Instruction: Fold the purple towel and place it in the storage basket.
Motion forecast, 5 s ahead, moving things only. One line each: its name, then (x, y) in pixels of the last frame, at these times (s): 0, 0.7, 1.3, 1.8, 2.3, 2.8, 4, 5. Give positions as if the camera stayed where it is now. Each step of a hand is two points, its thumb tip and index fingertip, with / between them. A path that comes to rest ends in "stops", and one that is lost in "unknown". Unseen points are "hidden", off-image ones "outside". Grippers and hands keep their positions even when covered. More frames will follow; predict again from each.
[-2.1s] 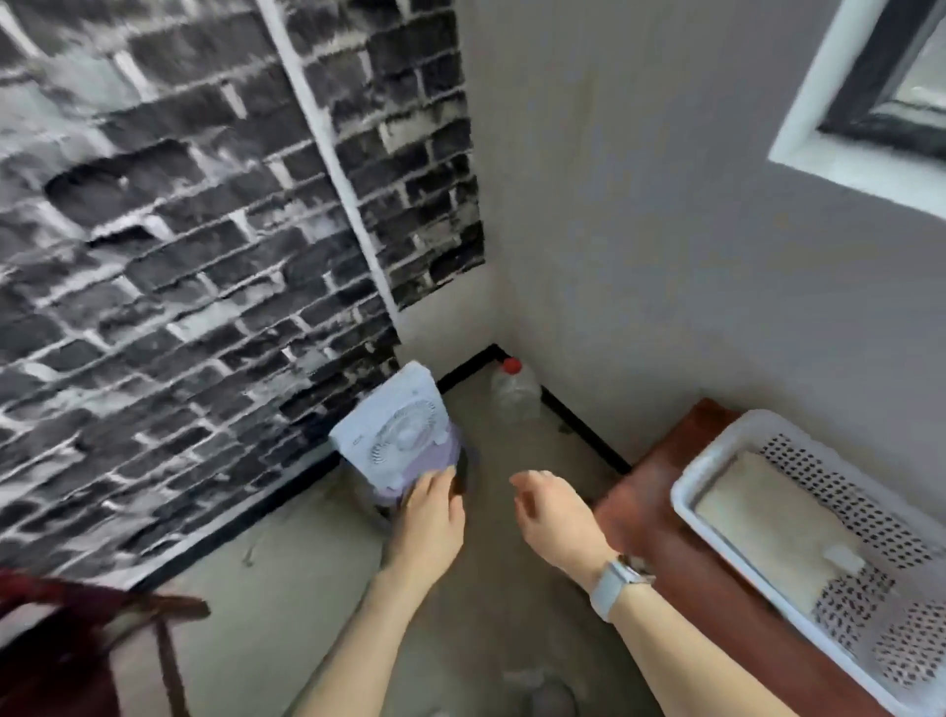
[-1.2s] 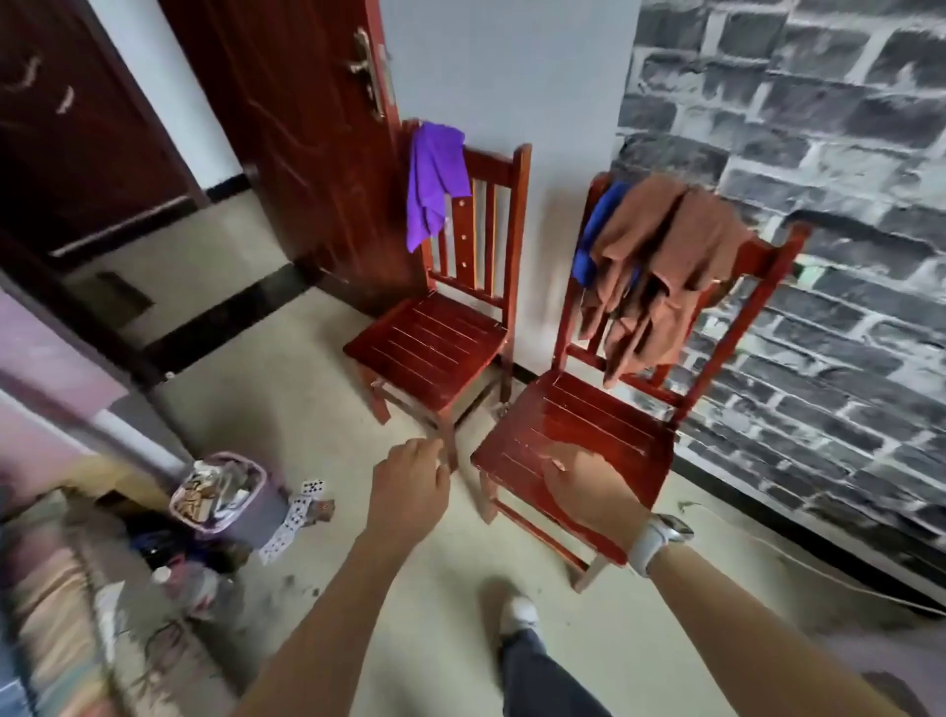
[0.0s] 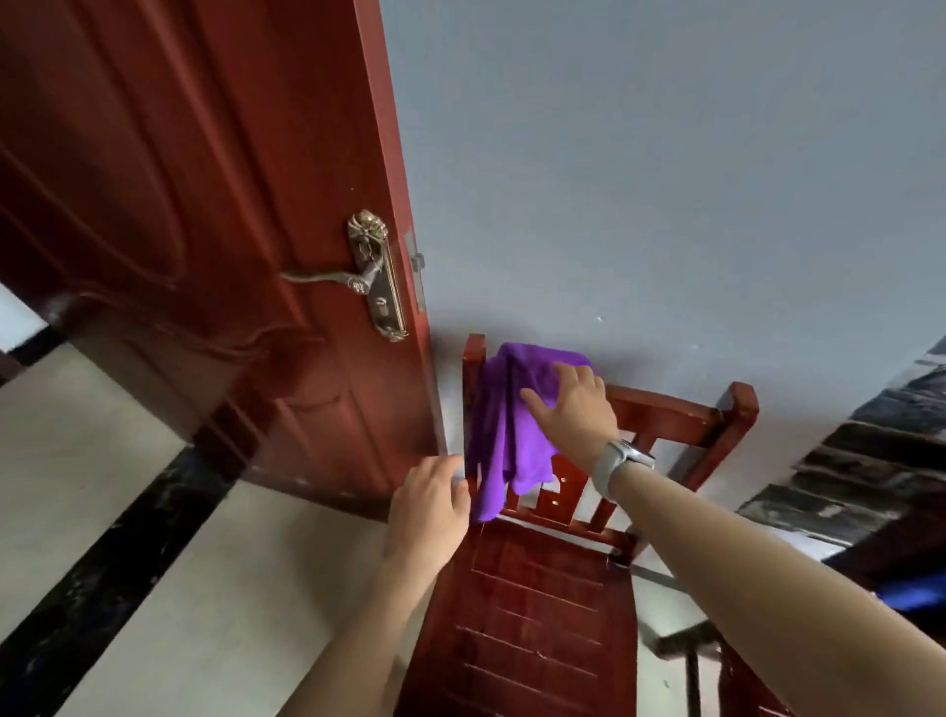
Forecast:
purple towel: (517, 417) (629, 609) (704, 610) (584, 557) (653, 613) (614, 627) (609, 631) (579, 529)
left hand: (455, 481)/(455, 457) (626, 560)/(629, 534) (742, 546)/(770, 557) (568, 450)/(563, 454) (525, 477)/(523, 459) (529, 523)/(523, 532) (489, 529)/(495, 509) (452, 449)/(465, 440)
right hand: (524, 390)/(553, 366) (684, 533)/(651, 495) (777, 686)/(763, 705) (805, 546)/(792, 569) (846, 586)/(835, 605) (858, 677)/(834, 669) (852, 675)/(833, 657) (777, 557)/(764, 546)

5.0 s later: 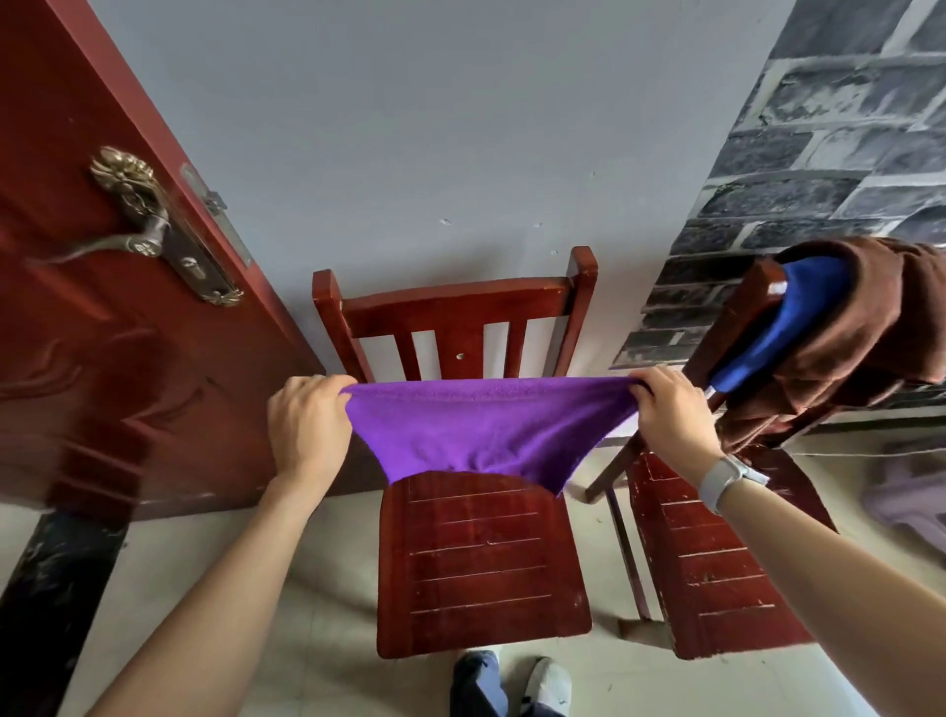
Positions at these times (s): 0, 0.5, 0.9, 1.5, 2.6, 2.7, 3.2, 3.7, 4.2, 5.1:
purple towel: (485, 429) (485, 531) (491, 564) (490, 562) (487, 563) (487, 563) (500, 609) (517, 558) (523, 510) (439, 614)
left hand: (332, 398)/(344, 386) (370, 607)/(385, 588) (407, 639)/(410, 628) (426, 528)/(424, 514) (415, 519)/(408, 519) (411, 523)/(404, 523) (384, 583)/(391, 577) (349, 526)/(363, 517) (334, 468)/(351, 460) (366, 509)/(393, 516)
right hand: (636, 385)/(626, 380) (603, 575)/(594, 570) (596, 635)/(583, 636) (551, 516)/(542, 501) (563, 509)/(565, 503) (566, 510)/(572, 506) (615, 563)/(614, 554) (663, 501)/(658, 491) (700, 443)/(691, 441) (424, 556)/(417, 528)

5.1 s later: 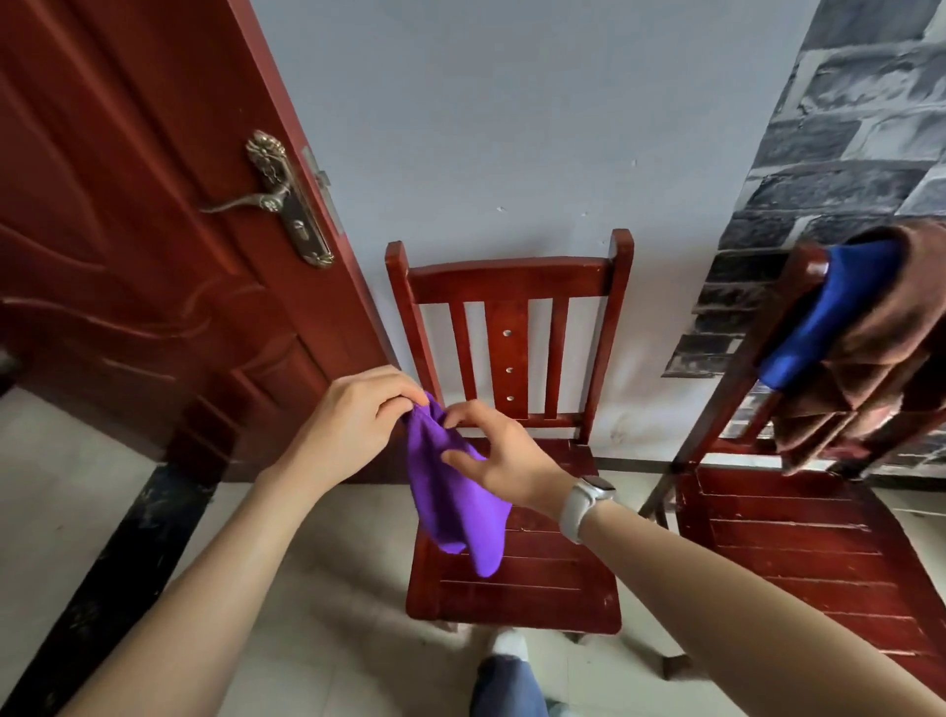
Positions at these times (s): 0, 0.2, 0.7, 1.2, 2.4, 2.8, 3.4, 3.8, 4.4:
purple towel: (451, 495) (477, 513) (508, 507) (535, 491) (529, 470) (533, 469) stops
left hand: (401, 394)/(421, 401) (413, 398)/(433, 402) (414, 418)/(436, 419) (415, 418)/(431, 416) (394, 418)/(407, 413) (392, 425)/(399, 414) (387, 425)/(396, 418) (395, 430)/(403, 419) (397, 428)/(402, 420)
right hand: (445, 450)/(442, 428) (449, 459)/(448, 448) (566, 500)/(568, 485) (641, 494)/(645, 475) (689, 444)/(688, 439) (694, 428)/(693, 426) (703, 417)/(693, 410) (694, 424)/(690, 420) (680, 418)/(678, 416)

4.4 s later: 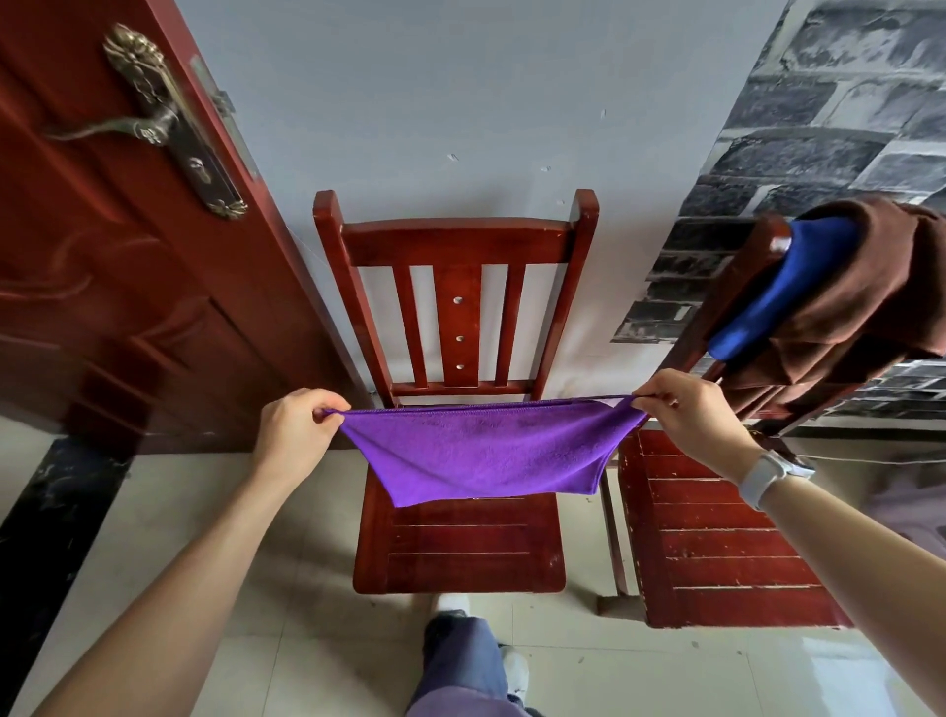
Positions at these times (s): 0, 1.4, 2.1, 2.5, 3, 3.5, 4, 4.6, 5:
purple towel: (491, 448) (465, 510) (464, 506) (464, 506) (467, 508) (463, 468) (464, 502) (467, 526) (467, 526)
left hand: (336, 414)/(341, 404) (349, 613)/(360, 611) (433, 479)/(433, 456) (394, 438)/(396, 420) (401, 432)/(401, 427) (388, 402)/(384, 397) (364, 490)/(367, 488) (364, 574)/(368, 570) (391, 555)/(389, 545)
right hand: (639, 400)/(637, 399) (557, 621)/(549, 620) (483, 474)/(478, 450) (545, 443)/(551, 429) (545, 437)/(547, 433) (550, 401)/(549, 395) (561, 507)/(554, 498) (565, 570)/(558, 566) (541, 562)/(535, 549)

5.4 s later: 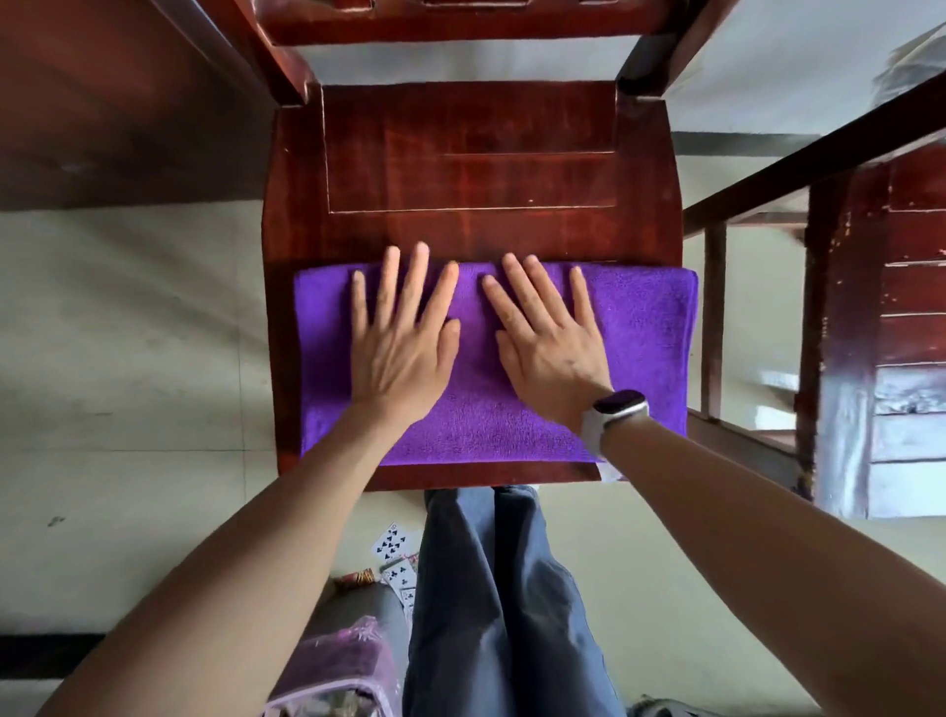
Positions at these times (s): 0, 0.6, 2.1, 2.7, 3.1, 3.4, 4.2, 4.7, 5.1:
purple towel: (491, 365) (491, 365) (501, 366) (412, 366) (399, 373) (392, 371) (401, 361) stops
left hand: (451, 323)/(444, 269) (406, 355)/(376, 291) (445, 380)/(436, 342) (384, 396)/(379, 395) (326, 423)/(324, 398) (300, 411)/(306, 404) (373, 336)/(353, 281) (380, 346)/(372, 277) (385, 366)/(377, 299)
right hand: (504, 332)/(491, 281) (688, 326)/(684, 318) (657, 345)/(664, 349) (425, 264)/(409, 238) (340, 267)/(347, 247) (311, 263)/(317, 243) (418, 349)/(403, 293) (453, 327)/(451, 263) (450, 353)/(451, 286)

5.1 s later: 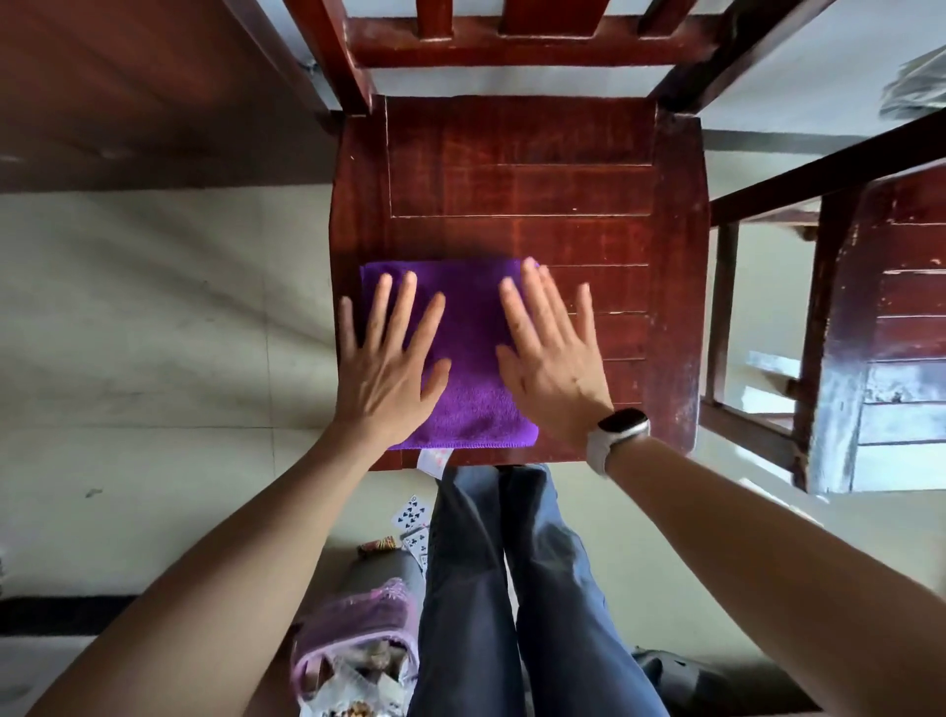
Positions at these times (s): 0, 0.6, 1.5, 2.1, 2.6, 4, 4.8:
purple towel: (454, 355) (454, 355) (506, 328) (512, 332) (514, 337) outside outside
left hand: (442, 360)/(433, 299) (437, 323)/(437, 267) (465, 212)/(459, 226) (427, 274)/(415, 269) (437, 281)/(434, 280) outside outside
right hand: (504, 350)/(505, 290) (529, 396)/(547, 386) (511, 388)/(504, 312) (585, 338)/(602, 349) (578, 341)/(585, 338) outside outside

